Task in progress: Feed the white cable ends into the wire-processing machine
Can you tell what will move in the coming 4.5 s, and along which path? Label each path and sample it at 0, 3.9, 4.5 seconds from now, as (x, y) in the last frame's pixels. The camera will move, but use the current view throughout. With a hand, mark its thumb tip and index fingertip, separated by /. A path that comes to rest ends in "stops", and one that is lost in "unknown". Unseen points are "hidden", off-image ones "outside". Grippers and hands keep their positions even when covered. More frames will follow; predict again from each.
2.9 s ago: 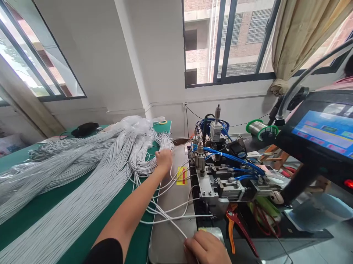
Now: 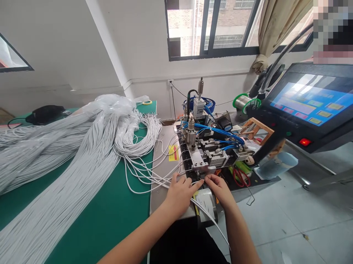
white cable: (207, 213) (200, 227) (201, 227)
left hand: (188, 190)/(203, 180) (185, 194)/(196, 191) (192, 197)/(199, 192)

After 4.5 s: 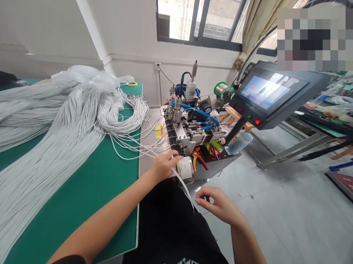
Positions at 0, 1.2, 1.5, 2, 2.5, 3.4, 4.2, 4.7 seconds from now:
white cable: (150, 153) (154, 157) (152, 155) (152, 153) (152, 150) (155, 142) stops
white cable: (182, 182) (185, 187) (185, 176) (184, 174) (184, 174) (181, 174) (175, 168) (164, 154)
left hand: (176, 161)/(182, 158) (183, 167)/(185, 164) (172, 158)/(181, 155) (172, 158)/(179, 152) (173, 157)/(179, 152) (171, 155)/(173, 146) (180, 168)/(185, 164) (171, 159)/(179, 152)
right hand: (197, 198)/(197, 204) (201, 161)/(198, 159) (194, 153)/(190, 153) (188, 151)/(188, 154) (188, 151)/(188, 155) (200, 183)/(198, 187) (203, 160)/(202, 162) (188, 151)/(189, 154)

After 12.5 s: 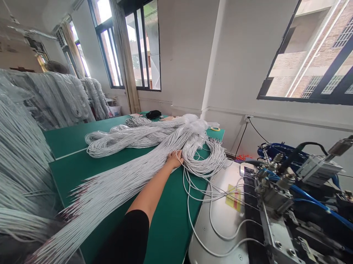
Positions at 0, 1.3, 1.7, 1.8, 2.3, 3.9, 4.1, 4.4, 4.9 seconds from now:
thick bundle of white cables: (168, 161) hidden (163, 167) (163, 168) (153, 178) (148, 200) (153, 194) (152, 191) (138, 202)
small bunch of white cables: hidden hidden hidden hidden hidden hidden hidden (154, 176) (120, 209)

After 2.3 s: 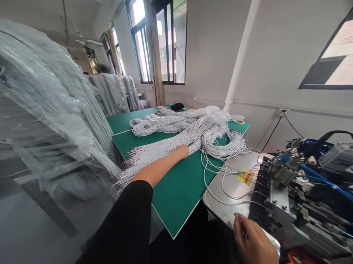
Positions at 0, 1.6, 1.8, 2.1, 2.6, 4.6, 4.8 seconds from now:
thick bundle of white cables: (178, 155) (174, 169) (177, 166) (177, 163) (170, 164) stops
small bunch of white cables: hidden hidden hidden (180, 152) (161, 162) (222, 193) (218, 188)
left hand: (188, 154)/(186, 151) (189, 163)/(181, 159) (192, 156)/(185, 154) (189, 153)/(186, 151) (172, 163)/(165, 163) unknown
right hand: (238, 220)/(238, 217) (237, 220)/(234, 221) (237, 220)/(234, 222) (238, 221)/(234, 221) (236, 220)/(235, 220) (233, 232)/(226, 235) (243, 243)/(235, 249)

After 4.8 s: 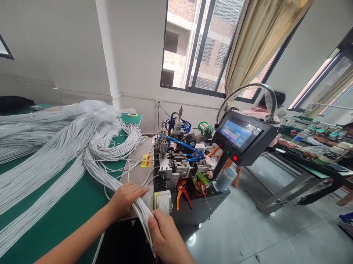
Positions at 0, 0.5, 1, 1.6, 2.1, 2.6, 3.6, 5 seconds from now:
white cable: hidden (156, 199) (157, 188) (158, 186) (158, 185) (158, 185) (148, 177) (148, 177)
right hand: (149, 216)/(147, 226) (164, 199)/(166, 204) (169, 182)/(170, 181) (167, 185)/(170, 186) (168, 182)/(170, 186) (170, 183)/(172, 189) (172, 180)/(174, 181) (167, 182)/(171, 188)

